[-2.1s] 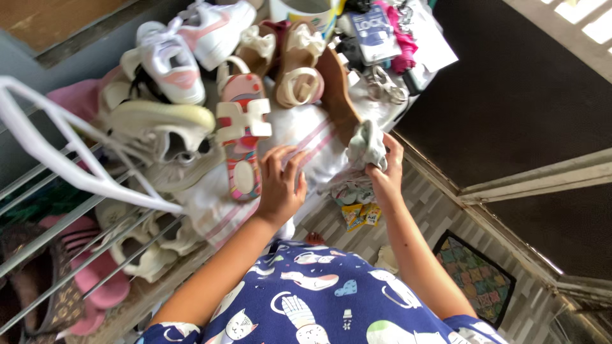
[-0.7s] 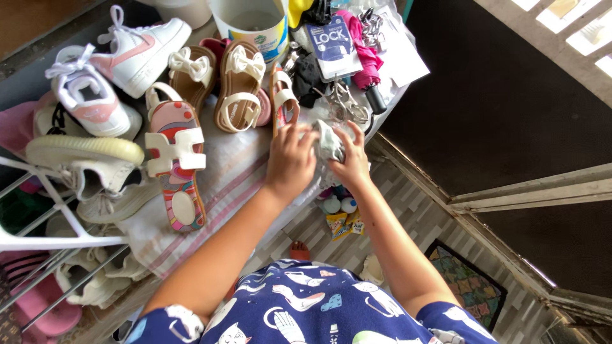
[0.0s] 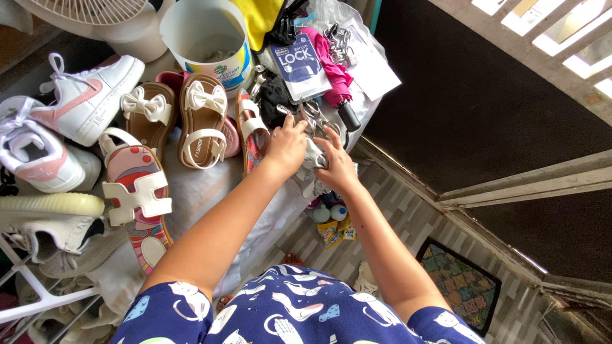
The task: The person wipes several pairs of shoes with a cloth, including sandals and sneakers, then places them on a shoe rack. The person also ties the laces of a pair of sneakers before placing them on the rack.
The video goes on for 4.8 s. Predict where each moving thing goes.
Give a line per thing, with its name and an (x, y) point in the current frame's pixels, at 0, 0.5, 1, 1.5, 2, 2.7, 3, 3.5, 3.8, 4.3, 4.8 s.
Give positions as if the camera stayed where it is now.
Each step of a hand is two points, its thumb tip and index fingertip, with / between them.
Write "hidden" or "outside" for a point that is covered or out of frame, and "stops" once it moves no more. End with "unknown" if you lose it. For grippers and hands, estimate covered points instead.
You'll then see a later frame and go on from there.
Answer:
pale green crumpled cloth: (316, 155) (318, 155) (315, 161) (295, 123) (316, 171) (308, 203) (284, 240) (231, 265) (205, 279) (224, 292) (251, 282)
colorful slide sandal with white strap: (251, 132) (251, 132) (251, 132) (252, 140) (248, 148) (249, 189) (244, 223) (174, 284) (157, 283) (178, 276) (237, 301)
silver metal clips: (315, 117) (309, 114) (286, 49) (297, 53) (297, 53) (297, 53) (297, 53) hidden hidden hidden hidden
left hand: (299, 144)/(297, 139) (296, 138)/(301, 135) (285, 88)/(296, 69) (269, 194)/(261, 168) (257, 210)/(253, 187) (258, 242)/(246, 225) (249, 274)/(232, 262) (193, 311)/(178, 295) (163, 314)/(154, 293) (192, 300)/(159, 276) (241, 328)/(215, 310)
right hand: (319, 172)/(315, 141) (327, 173)/(327, 143) (324, 177)/(325, 143) (309, 134)/(304, 100) (328, 177)/(322, 162) (321, 195)/(315, 198) (284, 220)/(270, 218) (224, 257)/(218, 247) (204, 268)/(200, 261) (225, 276)/(222, 271) (258, 301)/(253, 281)

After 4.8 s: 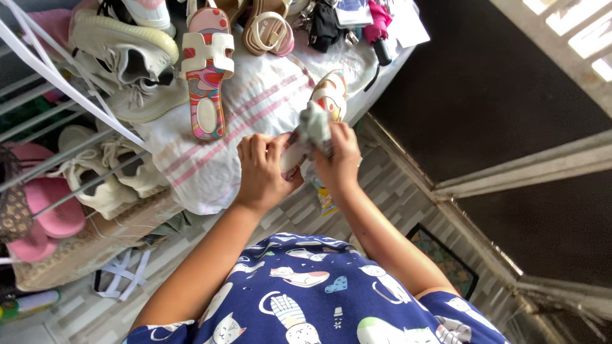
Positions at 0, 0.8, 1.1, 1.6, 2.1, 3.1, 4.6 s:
pale green crumpled cloth: (315, 131) (333, 156) (325, 136) (303, 123) (254, 169) (186, 192) (358, 11)
colorful slide sandal with white strap: (316, 119) (293, 140) (286, 159) (268, 165) (252, 145) (216, 140) (278, 85)
left hand: (297, 169)/(288, 135) (277, 187)/(265, 152) (266, 201)/(259, 168) (246, 202)/(233, 166) (231, 195)/(214, 161) (188, 189)/(164, 157) (276, 128)/(252, 92)
right hand: (315, 151)/(318, 128) (359, 151)/(348, 129) (335, 140)/(333, 119) (322, 139)/(315, 110) (268, 176)/(269, 148) (206, 218)/(188, 204) (346, 40)/(363, 4)

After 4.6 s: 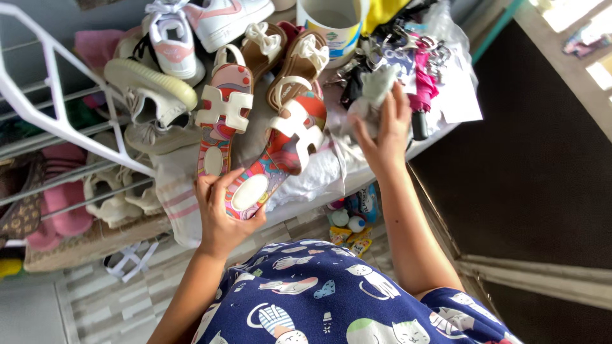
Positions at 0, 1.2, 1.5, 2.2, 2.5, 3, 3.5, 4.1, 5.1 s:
pale green crumpled cloth: (373, 97) (357, 110) stops
colorful slide sandal with white strap: (277, 155) (313, 159) (308, 151) (322, 158) (342, 173) (344, 162) (318, 145) (233, 177) (172, 218)
colorful slide sandal with white strap: (223, 124) (230, 119) (236, 119) (248, 122) (283, 143) (315, 145) (269, 154) (165, 227) (124, 245)
left hand: (261, 204)/(239, 171) (224, 180)/(192, 150) (231, 180)/(203, 148) (229, 184)/(206, 146) (248, 200)/(229, 159) (289, 199)/(271, 160) (254, 216)/(224, 182) (159, 306)/(99, 295) (101, 322)/(55, 304)
right hand: (357, 122)/(380, 91) (289, 187)/(290, 183) (289, 181)/(309, 172) (279, 201)/(323, 179) (286, 219)/(334, 193) (304, 212)/(348, 173) (282, 217)/(311, 169) (201, 277)/(204, 222) (129, 304)/(139, 252)

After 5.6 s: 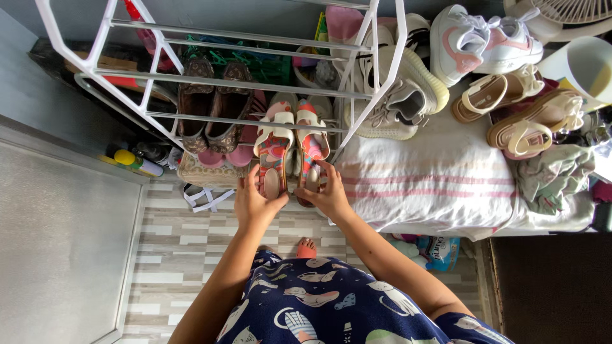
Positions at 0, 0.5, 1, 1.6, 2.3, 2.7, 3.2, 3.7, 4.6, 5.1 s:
colorful slide sandal with white strap: (310, 151) (310, 125) (313, 120) (311, 120) (316, 127) stops
colorful slide sandal with white strap: (274, 149) (273, 119) (276, 118) (275, 116) (283, 118) stops
grey knit sneaker with cream sole: (406, 86) (406, 86) (406, 86) (406, 86) (406, 86) (406, 86) (406, 86) (406, 86) (406, 86) (439, 95)
left hand: (286, 196)/(256, 165) (283, 154)/(254, 127) (284, 153)/(262, 126) (280, 157)/(258, 121) (297, 156)/(309, 139) (372, 178)/(390, 165) (505, 202)/(532, 182) (540, 199)/(564, 180) (466, 141)/(449, 122) (458, 134)/(450, 124)
right hand: (296, 192)/(319, 160) (290, 158)/(318, 134) (290, 153)/(315, 124) (288, 154)/(315, 124) (310, 160)/(331, 132) (377, 177)/(393, 155) (496, 205)/(516, 186) (535, 212)/(552, 194) (476, 143)/(507, 114) (458, 147)/(488, 118)

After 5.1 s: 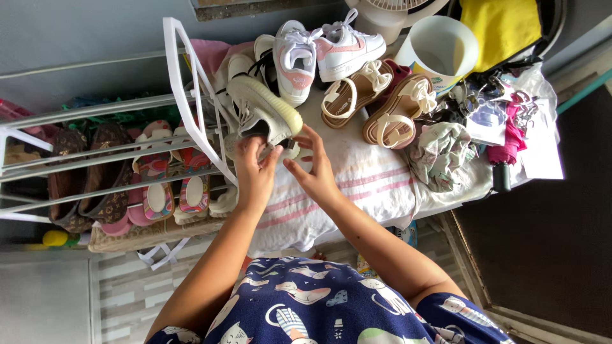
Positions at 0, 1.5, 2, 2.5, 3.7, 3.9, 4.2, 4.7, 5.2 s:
grey knit sneaker with cream sole: (265, 111) (324, 174) (324, 175) (324, 173) (323, 176) (322, 177) (323, 174) (327, 172) (336, 157)
left hand: (280, 150)/(271, 141) (318, 150)/(320, 147) (284, 156)/(289, 151) (318, 196)/(310, 188) (304, 191)/(310, 181) (313, 183)/(320, 173) (319, 177)/(324, 167) (321, 171)/(321, 162) (330, 164)/(334, 151)
right hand: (284, 162)/(303, 125) (329, 213)/(334, 207) (348, 202)/(351, 193) (337, 195)/(339, 186) (342, 189)/(342, 178) (332, 191)/(327, 182) (333, 186)/(329, 179) (337, 177)/(340, 170) (346, 168)/(349, 161)

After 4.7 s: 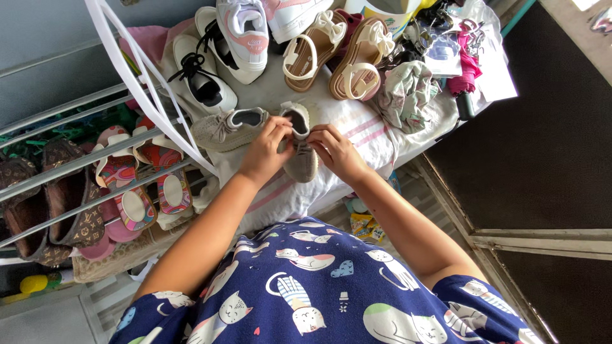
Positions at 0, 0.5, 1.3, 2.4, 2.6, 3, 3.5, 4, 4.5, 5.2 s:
grey knit sneaker with cream sole: (299, 143) (304, 127) (295, 137) (294, 141) (295, 141) (290, 141) (292, 148) (289, 149) (259, 169) (259, 169)
left hand: (293, 143)/(291, 135) (300, 135)/(300, 120) (293, 147)/(293, 140) (279, 152)/(278, 147) (278, 148)/(281, 143) (281, 153)/(287, 151) (275, 162)/(267, 164) (243, 164)/(249, 148) (237, 166)/(232, 130) (234, 169)/(221, 131)
right hand: (310, 146)/(311, 138) (317, 134)/(318, 127) (313, 153)/(313, 139) (307, 145)/(304, 135) (314, 145)/(309, 135) (303, 157)/(299, 146) (319, 154)/(322, 145) (352, 137)/(362, 126) (255, 142)/(246, 128) (244, 132)/(241, 124)

